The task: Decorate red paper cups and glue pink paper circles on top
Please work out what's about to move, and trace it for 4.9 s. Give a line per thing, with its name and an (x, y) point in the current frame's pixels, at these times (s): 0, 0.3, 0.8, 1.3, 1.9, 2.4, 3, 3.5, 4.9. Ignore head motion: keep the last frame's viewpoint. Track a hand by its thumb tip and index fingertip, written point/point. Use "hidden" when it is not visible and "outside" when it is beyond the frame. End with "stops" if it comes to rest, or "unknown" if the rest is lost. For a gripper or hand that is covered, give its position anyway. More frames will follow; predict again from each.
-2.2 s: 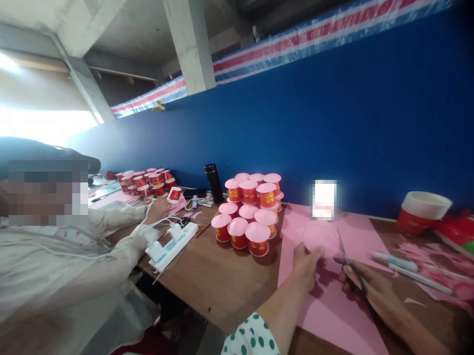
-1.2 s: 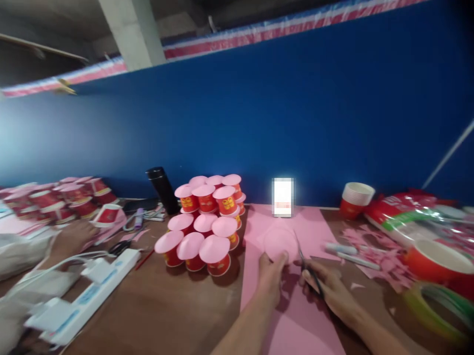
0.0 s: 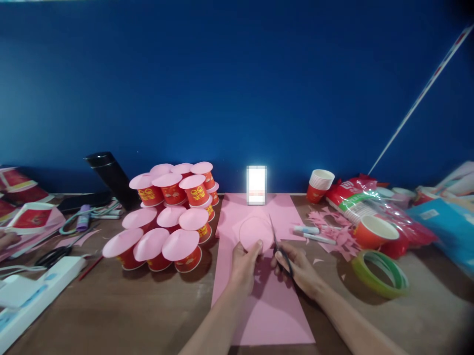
left hand: (262, 241)/(258, 247) (262, 241)/(258, 248) (263, 242)/(259, 246) (266, 244)/(260, 244) (271, 251)/(264, 243) (268, 250)/(263, 245) stops
right hand: (275, 252)/(269, 248) (275, 252)/(270, 249) (274, 253)/(270, 251) (272, 257)/(270, 251) (272, 258)/(269, 251) stops

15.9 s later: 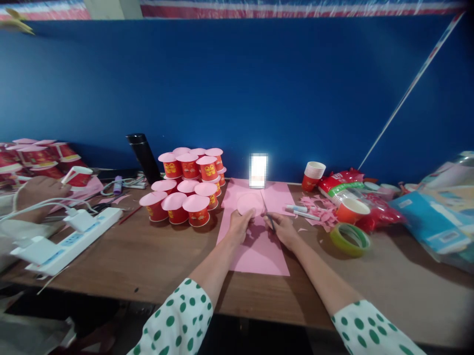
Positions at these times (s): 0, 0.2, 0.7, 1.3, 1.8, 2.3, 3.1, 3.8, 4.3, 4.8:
pink paper piece with drawn circle: (249, 201) (249, 201) (248, 201) (248, 202) (248, 201) (249, 202) (250, 204) (240, 192) (248, 187) (257, 203)
black-handled scissors: (269, 215) (268, 215) (268, 215) (268, 215) (268, 215) (268, 215) (270, 217) (285, 205) (260, 225) (261, 230)
left hand: (256, 209)/(253, 213) (255, 208)/(252, 212) (256, 208)/(252, 212) (256, 208)/(252, 211) (255, 208)/(251, 212) (256, 209)/(253, 213) (258, 210)/(255, 217) (247, 198)/(243, 202) (257, 195)/(249, 200) (264, 209)/(259, 218)
right hand: (263, 219)/(260, 215) (262, 219)/(260, 216) (262, 219)/(260, 216) (263, 219)/(261, 217) (262, 219)/(260, 217) (263, 219)/(261, 216) (264, 217)/(262, 218) (279, 209)/(282, 204) (264, 231)/(261, 221) (265, 235)/(264, 227)

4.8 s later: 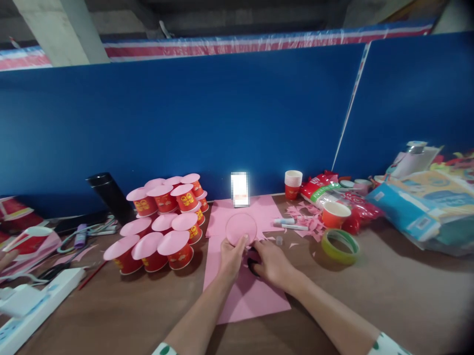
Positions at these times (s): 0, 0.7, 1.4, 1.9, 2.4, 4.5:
pink paper piece with drawn circle: (241, 228) (240, 233) (239, 233) (239, 233) (231, 230) (235, 233)
black-handled scissors: (251, 257) (251, 265) (249, 267) (247, 269) (246, 265) (246, 265)
left hand: (249, 235)/(246, 244) (247, 239)/(248, 240) (244, 237)/(245, 238) (244, 237)/(244, 239) (239, 234)/(239, 240) (242, 238)/(242, 240)
right hand: (255, 263)/(253, 253) (255, 266)/(251, 261) (252, 271)/(248, 267) (248, 270)/(244, 271) (257, 241)/(258, 234) (274, 233)/(274, 235)

